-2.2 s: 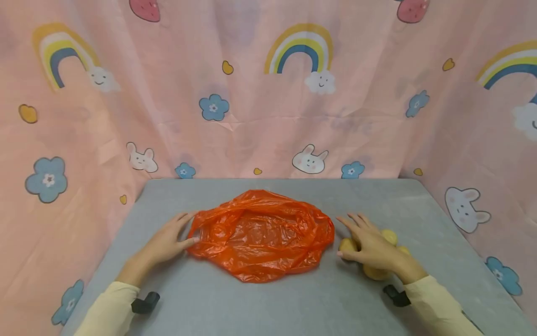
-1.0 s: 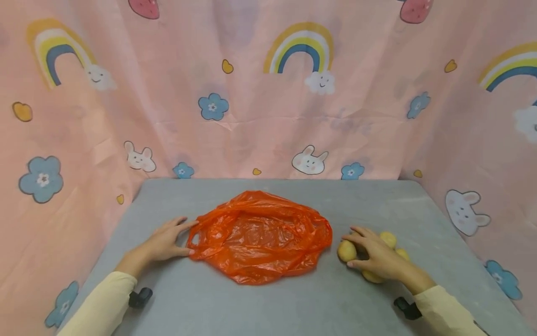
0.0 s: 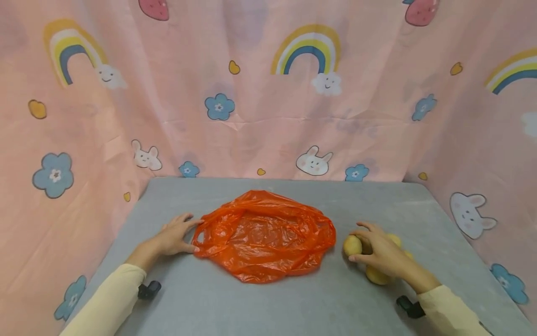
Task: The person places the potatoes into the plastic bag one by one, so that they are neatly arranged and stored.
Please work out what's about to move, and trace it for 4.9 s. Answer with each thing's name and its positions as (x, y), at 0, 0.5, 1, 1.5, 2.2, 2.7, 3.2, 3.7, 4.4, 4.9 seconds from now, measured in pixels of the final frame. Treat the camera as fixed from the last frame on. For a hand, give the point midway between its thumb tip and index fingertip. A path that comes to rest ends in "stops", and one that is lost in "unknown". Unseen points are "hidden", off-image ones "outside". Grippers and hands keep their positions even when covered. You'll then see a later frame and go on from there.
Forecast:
small pale yellow potato: (352, 246) (337, 232) (307, 226) (275, 226) (246, 207) (227, 217) (223, 225) stops
right hand: (354, 245) (341, 233) (311, 225) (278, 229) (250, 208) (233, 216) (229, 223) (229, 227) (238, 218) (249, 214)

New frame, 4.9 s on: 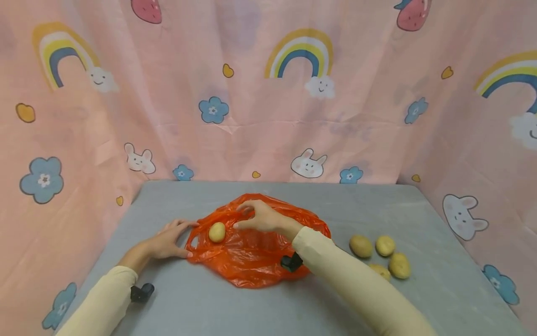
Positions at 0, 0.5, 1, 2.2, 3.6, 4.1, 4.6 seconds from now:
right hand: (244, 217) (256, 220) (273, 218) (309, 217) (358, 235) (365, 242) (364, 243)

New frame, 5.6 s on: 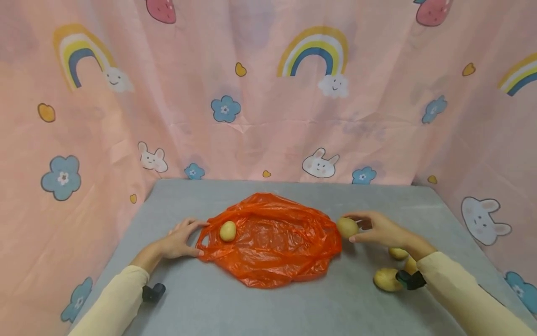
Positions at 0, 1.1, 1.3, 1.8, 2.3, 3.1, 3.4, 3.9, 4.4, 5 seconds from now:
brownish potato: (347, 228) (320, 220) (313, 221) (302, 224) (290, 221) (269, 218) (261, 222) (249, 225) (247, 229) (245, 229)
right hand: (351, 227) (324, 220) (318, 220) (306, 223) (295, 222) (274, 219) (267, 223) (255, 225) (253, 229) (251, 229)

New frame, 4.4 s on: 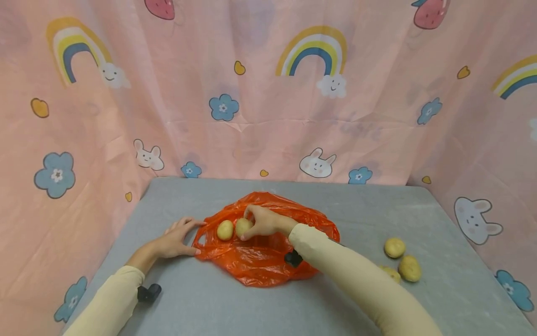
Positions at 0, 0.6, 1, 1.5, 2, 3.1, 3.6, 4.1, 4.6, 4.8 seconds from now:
right hand: (251, 228) (249, 229) (248, 230) (248, 231) (248, 228) (290, 218) (320, 221) (334, 221) (347, 224) (355, 225)

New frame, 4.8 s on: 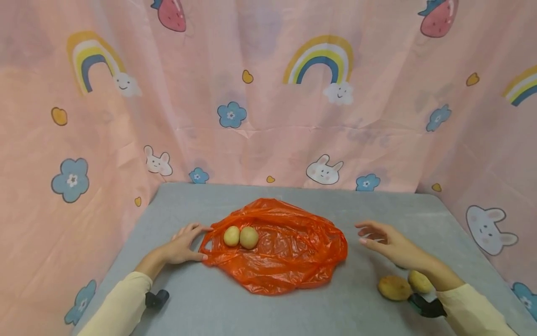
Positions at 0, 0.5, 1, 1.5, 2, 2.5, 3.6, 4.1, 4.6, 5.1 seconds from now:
small pale yellow potato: (404, 257) (404, 257) (404, 257) (404, 257) (404, 256) (404, 256) (402, 250) (389, 237) (368, 226) (354, 223)
right hand: (363, 232) (382, 230) (397, 236) (401, 244) (406, 251) (404, 249) (403, 245) (390, 235) (369, 225) (356, 221)

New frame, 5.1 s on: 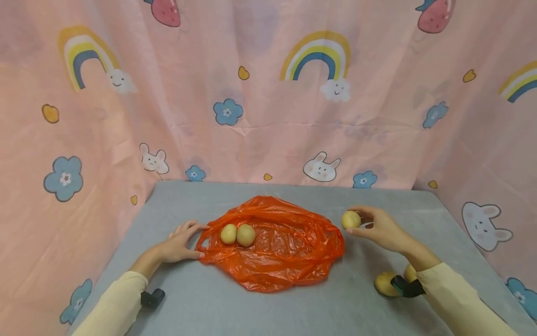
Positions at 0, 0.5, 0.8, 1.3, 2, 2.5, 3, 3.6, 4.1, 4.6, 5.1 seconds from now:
small pale yellow potato: (351, 220) (332, 219) (313, 221) (281, 223) (265, 232) (264, 234) stops
right hand: (353, 219) (334, 218) (316, 221) (287, 222) (270, 233) (269, 235) (268, 234) (267, 235) (267, 236) (267, 236) (268, 230)

